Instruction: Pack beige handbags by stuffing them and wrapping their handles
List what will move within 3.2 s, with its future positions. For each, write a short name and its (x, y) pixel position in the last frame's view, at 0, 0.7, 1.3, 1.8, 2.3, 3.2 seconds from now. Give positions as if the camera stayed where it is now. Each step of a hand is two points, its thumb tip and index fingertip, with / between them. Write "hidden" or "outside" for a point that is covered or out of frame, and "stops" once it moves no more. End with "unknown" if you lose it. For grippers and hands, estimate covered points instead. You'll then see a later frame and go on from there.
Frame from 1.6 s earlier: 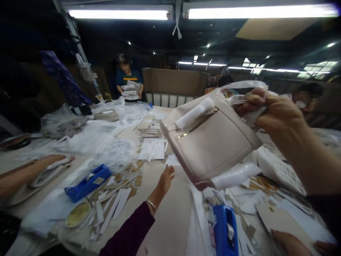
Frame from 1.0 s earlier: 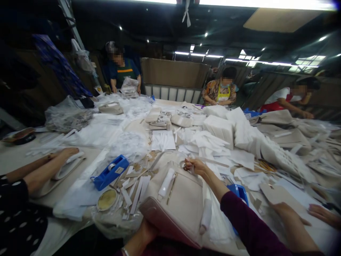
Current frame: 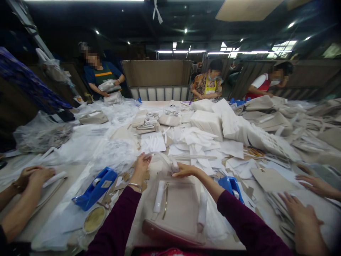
beige handbag with gold zipper and wrapped straps: (176, 204) (177, 179) (175, 193) (176, 183) (176, 177) (175, 182)
left hand: (147, 153)/(146, 150) (162, 130)/(164, 125) (161, 144)/(159, 142) (165, 166)/(163, 168) (163, 176)/(161, 177) (160, 201)/(159, 197)
right hand: (175, 177)/(174, 171) (188, 156)/(189, 154) (196, 146)/(196, 140) (187, 170)/(187, 171) (203, 176)/(201, 178) unknown

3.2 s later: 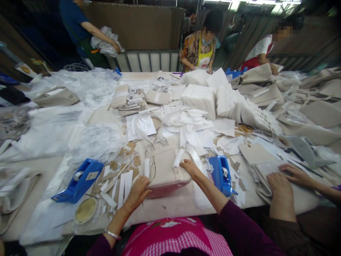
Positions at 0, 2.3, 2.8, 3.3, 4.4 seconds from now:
beige handbag with gold zipper and wrapped straps: (166, 169) (164, 142) (164, 142) (164, 142) hidden
white foam sheet: hidden (227, 93) (223, 82) (214, 108) (176, 158)

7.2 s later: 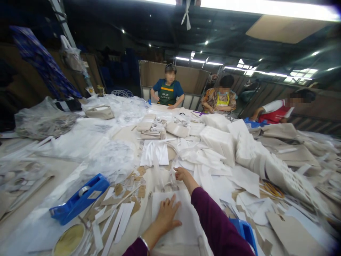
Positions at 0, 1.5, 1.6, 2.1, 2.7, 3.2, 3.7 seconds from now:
beige handbag with gold zipper and wrapped straps: (173, 226) (177, 248) (177, 250) outside outside outside outside
left hand: (180, 225)/(180, 202) (181, 197)/(181, 199) (179, 193)/(181, 198) (198, 212)/(207, 219) (186, 217)/(190, 210) (191, 225)/(188, 220) (193, 220)/(191, 213)
right hand: (170, 163)/(169, 163) outside outside outside/(194, 248) outside (198, 237)/(190, 248) (197, 220)/(189, 221)

